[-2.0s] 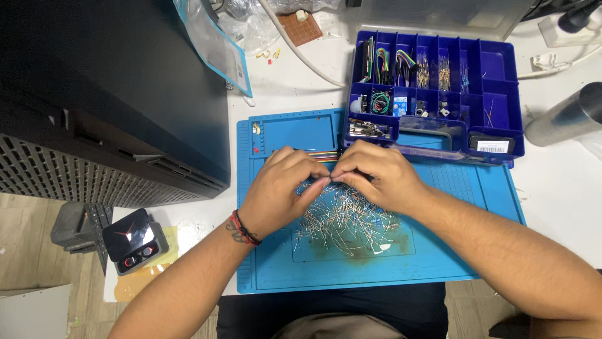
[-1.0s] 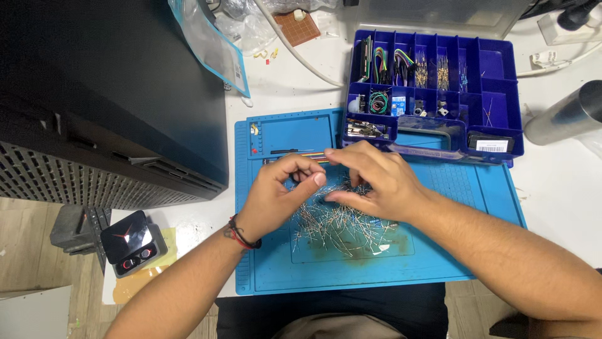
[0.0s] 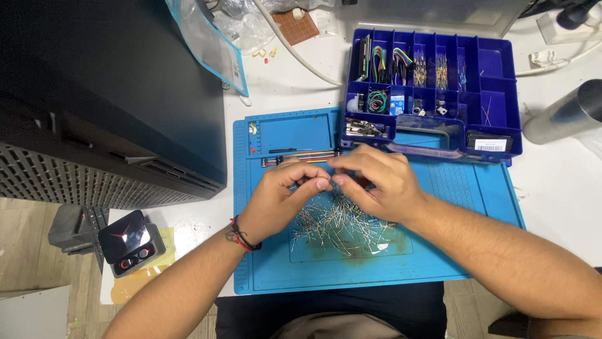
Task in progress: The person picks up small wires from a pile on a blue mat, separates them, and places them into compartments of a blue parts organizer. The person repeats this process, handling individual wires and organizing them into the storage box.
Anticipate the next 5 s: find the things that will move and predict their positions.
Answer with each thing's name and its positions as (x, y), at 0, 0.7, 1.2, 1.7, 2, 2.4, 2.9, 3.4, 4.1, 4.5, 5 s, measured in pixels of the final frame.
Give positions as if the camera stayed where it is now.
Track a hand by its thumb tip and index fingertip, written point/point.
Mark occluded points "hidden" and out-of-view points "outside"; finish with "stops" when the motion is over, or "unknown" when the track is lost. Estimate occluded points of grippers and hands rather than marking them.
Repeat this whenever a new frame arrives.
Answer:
small resistor with thin wire leads: (331, 181) (329, 180) (329, 178) (325, 176) (322, 175) (389, 95) (458, 56) (456, 56) hidden hidden hidden
left hand: (326, 181)/(331, 180) (326, 182)/(331, 178) (323, 182)/(329, 177) (320, 174)/(325, 171) (322, 176)/(328, 174) (315, 169)/(317, 157) (313, 171)/(317, 169) (313, 172)/(317, 168) (313, 170)/(317, 170) (310, 173)/(319, 167) (324, 196)/(324, 183)
right hand: (336, 173)/(330, 164) (332, 175)/(330, 178) (333, 172)/(330, 175) (329, 188)/(330, 158) (324, 190)/(324, 154) (387, 114)/(400, 70) (450, 79)/(469, 28) (459, 70)/(459, 39) (457, 83)/(449, 74) (458, 78)/(451, 63) (414, 111)/(403, 106)

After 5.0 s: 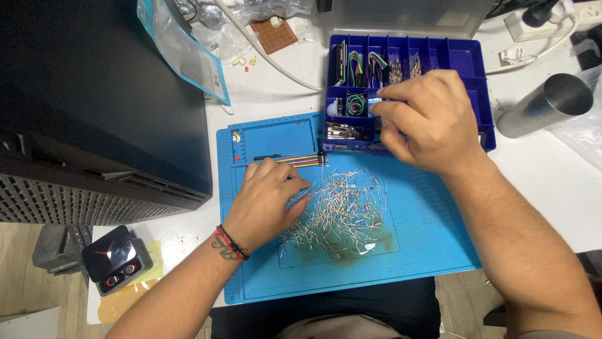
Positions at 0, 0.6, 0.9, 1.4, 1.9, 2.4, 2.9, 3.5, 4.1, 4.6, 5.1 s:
left hand: (309, 200)/(308, 187) (304, 185)/(306, 182) (308, 186)/(308, 181) (306, 185)/(307, 179) (308, 189)/(312, 183) (306, 186)/(309, 181) (306, 186)/(307, 179) (313, 194)/(316, 190) stops
right hand: (389, 112)/(378, 109) (322, 186)/(315, 174) (318, 179)/(318, 179) (320, 179)/(321, 179) (316, 186)/(322, 186) (320, 181)/(322, 181) (322, 179)/(322, 181) (320, 179)/(319, 182) (321, 175)/(316, 175) (321, 182)/(318, 182) (321, 180)/(314, 172)

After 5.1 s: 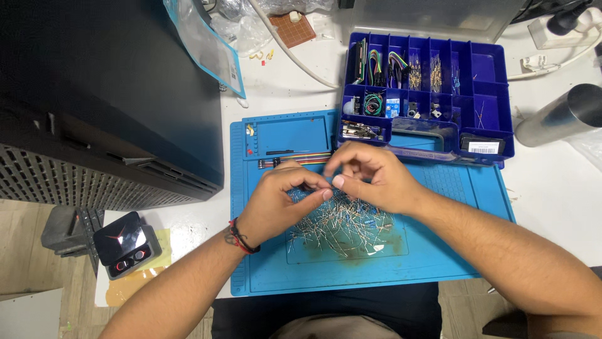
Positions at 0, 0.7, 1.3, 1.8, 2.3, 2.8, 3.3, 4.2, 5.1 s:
small resistor with thin wire leads: (331, 186) (321, 182) (419, 73) (459, 37) hidden hidden hidden hidden hidden
left hand: (328, 193)/(328, 187) (325, 187)/(324, 181) (310, 172)/(317, 169) (309, 171)/(316, 168) (309, 172)/(316, 171) (315, 181)/(320, 175) (321, 199)/(327, 183) (316, 184)/(314, 186) (323, 189)/(324, 186)
right hand: (336, 179)/(329, 169) (325, 200)/(320, 157) (407, 93)/(438, 41) (446, 66)/(482, 2) (407, 100)/(416, 41) (402, 105)/(411, 57) (361, 151)/(349, 144) (334, 187)/(341, 179) (334, 182)/(339, 183)

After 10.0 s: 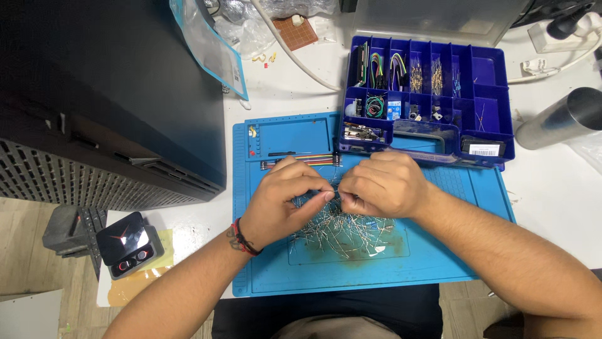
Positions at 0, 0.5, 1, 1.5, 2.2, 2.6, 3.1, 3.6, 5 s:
tan resistor with thin wire leads: (336, 192) (336, 188) (435, 77) hidden hidden hidden hidden hidden hidden
left hand: (331, 193)/(334, 191) (329, 187)/(333, 185) (322, 179)/(322, 160) (293, 182)/(316, 173) (306, 181)/(313, 181) (312, 176)/(312, 181) (324, 184)/(324, 182) (324, 180)/(328, 174) (327, 184)/(331, 180)
right hand: (335, 188)/(339, 190) (339, 185)/(343, 184) (440, 75)/(448, 82) (422, 77)/(439, 51) (350, 164)/(349, 157) (342, 172)/(341, 166) (333, 183)/(331, 178) (333, 178)/(343, 183) (338, 181)/(341, 181)

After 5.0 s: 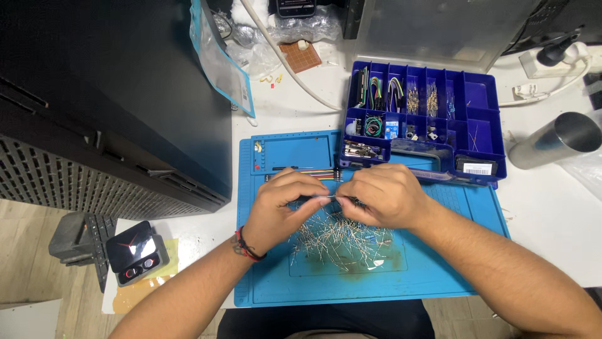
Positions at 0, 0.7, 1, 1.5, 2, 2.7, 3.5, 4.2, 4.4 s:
left hand: (327, 198)/(331, 194) (327, 197)/(331, 197) (327, 199)/(331, 201) (329, 199)/(334, 199) (327, 197)/(331, 199) (328, 198)/(333, 196) (327, 197)/(328, 192) (314, 196)/(333, 187) (292, 185)/(319, 176)
right hand: (338, 195)/(340, 196) (337, 195)/(337, 196) (337, 197)/(337, 198) (338, 198)/(339, 198) (339, 196)/(339, 197) (338, 194)/(339, 191) (455, 104)/(461, 100) (360, 176)/(358, 175) (356, 189)/(347, 181)

